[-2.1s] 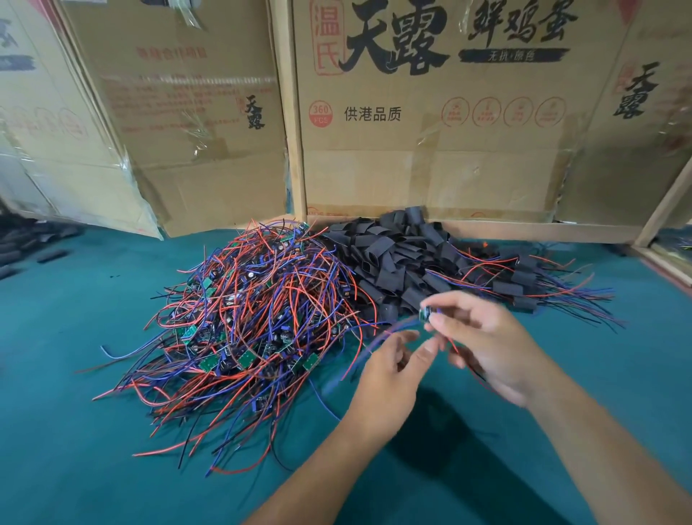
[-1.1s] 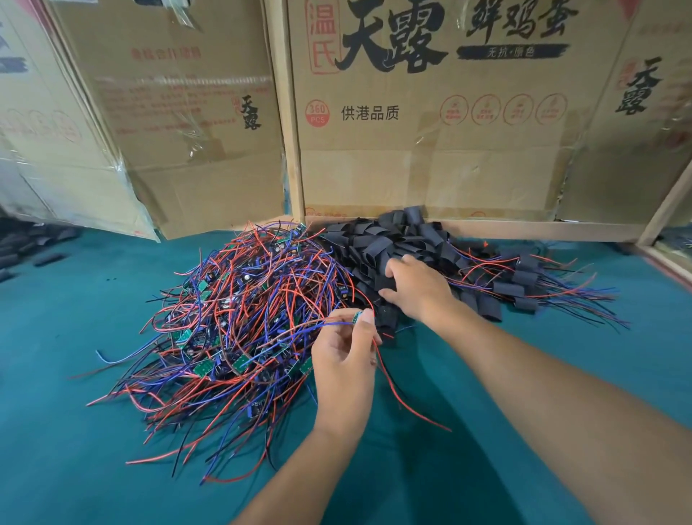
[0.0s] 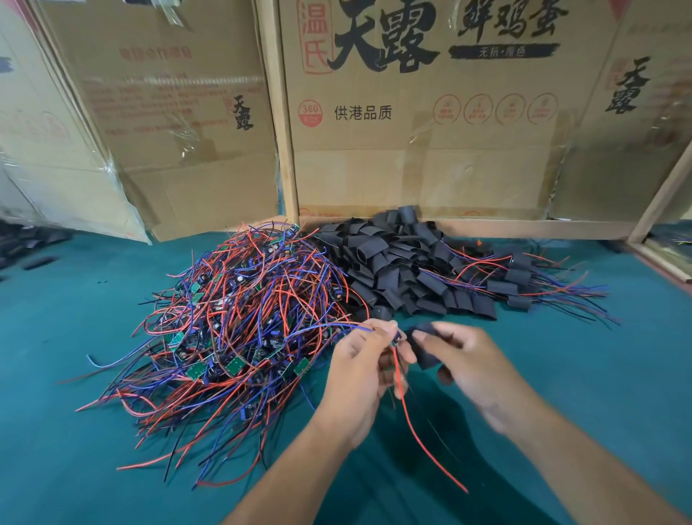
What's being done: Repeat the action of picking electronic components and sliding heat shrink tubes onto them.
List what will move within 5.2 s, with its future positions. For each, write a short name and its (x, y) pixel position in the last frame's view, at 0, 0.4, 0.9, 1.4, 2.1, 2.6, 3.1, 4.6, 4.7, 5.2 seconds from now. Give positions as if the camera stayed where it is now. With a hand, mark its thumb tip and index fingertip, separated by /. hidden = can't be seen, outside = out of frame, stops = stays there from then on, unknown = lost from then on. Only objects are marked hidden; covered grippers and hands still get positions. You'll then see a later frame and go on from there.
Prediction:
small circuit board with wires: (397, 338) (408, 340) (359, 299) (338, 291) (340, 292) (345, 293) (383, 314) (407, 334) stops
black heat shrink tube: (424, 345) (429, 358) (481, 308) (485, 306) (484, 307) (477, 310) (457, 317) (435, 334) stops
left hand: (393, 323)/(402, 339) (412, 330)/(416, 342) (362, 305)/(372, 300) (337, 296)/(351, 293) (345, 299)/(351, 288) (356, 300)/(355, 290) (387, 321)/(394, 310) (407, 333)/(399, 348) stops
right hand: (413, 335)/(411, 349) (431, 348)/(412, 348) (489, 309)/(471, 298) (494, 303)/(482, 305) (498, 304)/(470, 300) (484, 311)/(465, 298) (462, 317)/(451, 301) (441, 343)/(433, 322) (442, 342)/(432, 321) (437, 348)/(431, 328)

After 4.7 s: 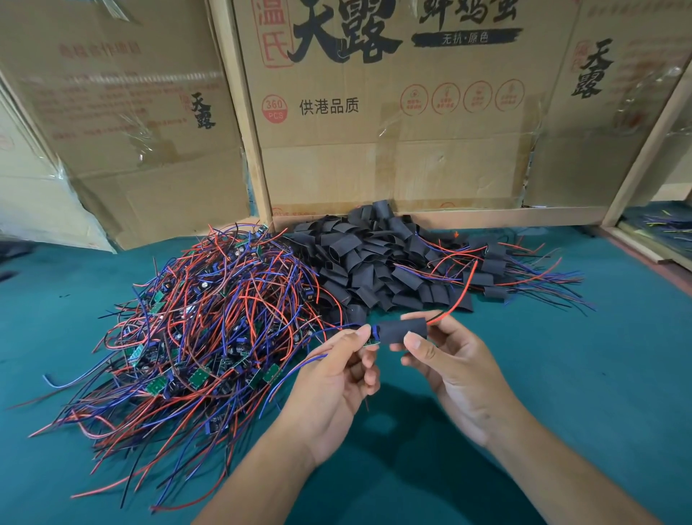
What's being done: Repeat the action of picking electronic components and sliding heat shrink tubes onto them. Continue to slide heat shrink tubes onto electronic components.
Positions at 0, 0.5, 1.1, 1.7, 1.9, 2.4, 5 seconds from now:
small circuit board with wires: (373, 333) (378, 336) (382, 338) (385, 345) (395, 334) (400, 348) hidden
black heat shrink tube: (402, 331) (400, 334) (397, 337) (392, 344) (402, 332) (403, 348) (482, 257)
left hand: (372, 332)/(364, 352) (375, 333)/(364, 354) (377, 349)/(369, 353) (382, 349)/(383, 351) (378, 342)/(383, 351) (395, 354)/(389, 359) (385, 363)/(387, 370)
right hand: (408, 340)/(400, 318) (403, 346)/(400, 325) (396, 348)/(397, 323) (391, 358)/(390, 329) (397, 347)/(399, 318) (406, 343)/(398, 343) (390, 330)/(384, 322)

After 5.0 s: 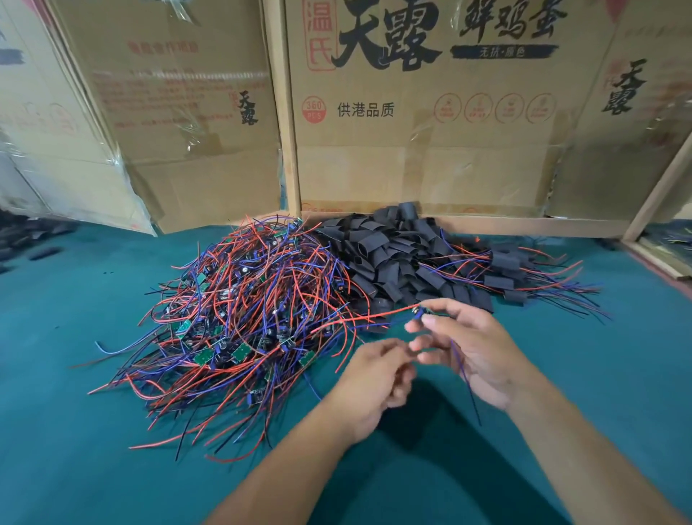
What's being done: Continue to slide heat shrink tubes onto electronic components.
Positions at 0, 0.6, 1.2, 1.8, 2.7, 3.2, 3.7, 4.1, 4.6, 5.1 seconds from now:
small circuit board with wires: (421, 314) (422, 338) (412, 340) (391, 334) (387, 371) (378, 386) stops
black heat shrink tube: hidden hidden hidden hidden hidden hidden (400, 295) (392, 344) (388, 342) (413, 340)
left hand: (412, 352)/(415, 358) (415, 336)/(408, 342) (411, 326)/(403, 344) (391, 323)/(384, 331) (397, 357)/(394, 370) (391, 372)/(379, 375) (395, 362)/(382, 349) (402, 357)/(390, 329) (391, 358)/(390, 304) (404, 376)/(398, 313)
right hand: (421, 320)/(415, 313) (426, 342)/(404, 330) (438, 354)/(413, 336) (447, 337)/(423, 332) (438, 333)/(440, 339) (391, 292)/(412, 306) (402, 299)/(403, 301) (397, 348)/(396, 353) (397, 362)/(400, 328) (409, 353)/(408, 330)

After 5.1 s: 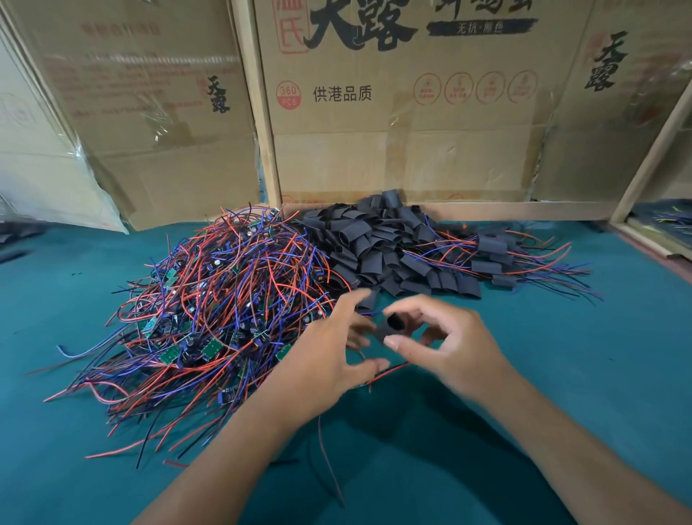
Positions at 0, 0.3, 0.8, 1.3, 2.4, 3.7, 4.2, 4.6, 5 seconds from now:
small circuit board with wires: (356, 379) (355, 378) (369, 381) (386, 350) (379, 334) (341, 380) (377, 319) stops
black heat shrink tube: (394, 326) (461, 275) (465, 278) (467, 280) (430, 293) (397, 328) (400, 316) stops
left hand: (387, 366)/(379, 300) (378, 387)/(362, 377) (387, 385)/(373, 376) (402, 347)/(397, 350) (397, 313)/(402, 347) (344, 399)/(330, 373) (378, 324)/(371, 324) stops
right hand: (390, 340)/(387, 316) (458, 280)/(462, 270) (459, 280)/(462, 279) (459, 280)/(462, 282) (442, 291)/(429, 297) (403, 328)/(387, 324) (406, 320)/(397, 313) (408, 319)/(395, 310) (408, 322)/(405, 312)

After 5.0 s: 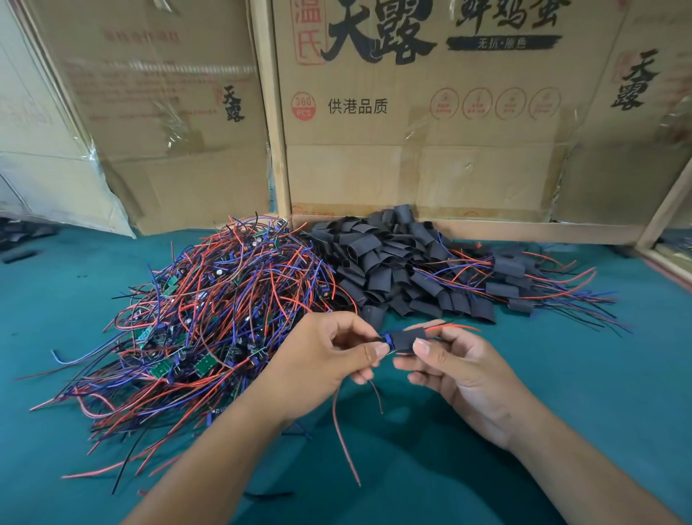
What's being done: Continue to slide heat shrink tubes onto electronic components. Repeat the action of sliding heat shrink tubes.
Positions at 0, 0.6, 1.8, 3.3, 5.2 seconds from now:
small circuit board with wires: (384, 341) (383, 344) (388, 342) (498, 236) hidden
black heat shrink tube: (407, 341) (404, 344) (402, 342) (501, 235) (508, 266)
left hand: (383, 347)/(377, 350) (385, 350)/(379, 349) (380, 348)/(375, 343) (388, 350)/(381, 363) unknown
right hand: (416, 348)/(413, 337) (414, 345)/(416, 344) (399, 351)/(396, 325) (499, 231)/(497, 238) unknown

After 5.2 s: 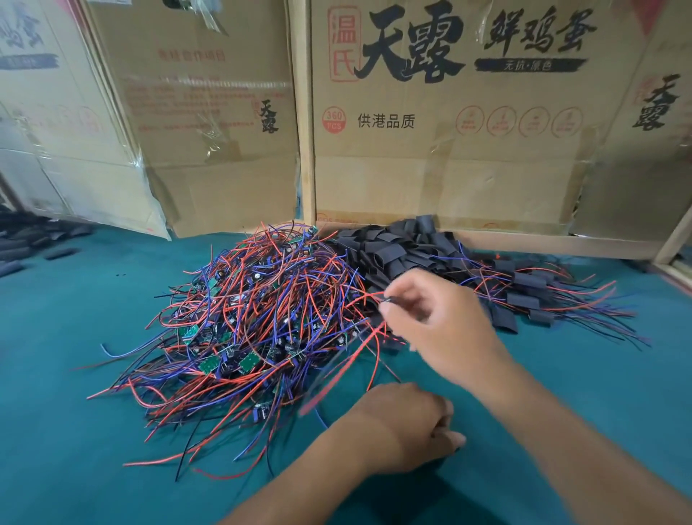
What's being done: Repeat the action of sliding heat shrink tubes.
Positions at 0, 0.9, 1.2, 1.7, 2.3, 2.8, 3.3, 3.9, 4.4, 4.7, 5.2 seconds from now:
small circuit board with wires: hidden (424, 334) (392, 289) (393, 290) (411, 310) (434, 341) (452, 370) (459, 364) (364, 283) (341, 276) (338, 275)
black heat shrink tube: hidden hidden hidden hidden (434, 318) (459, 345) (480, 350) (491, 339) (498, 317) (521, 308) (504, 321)

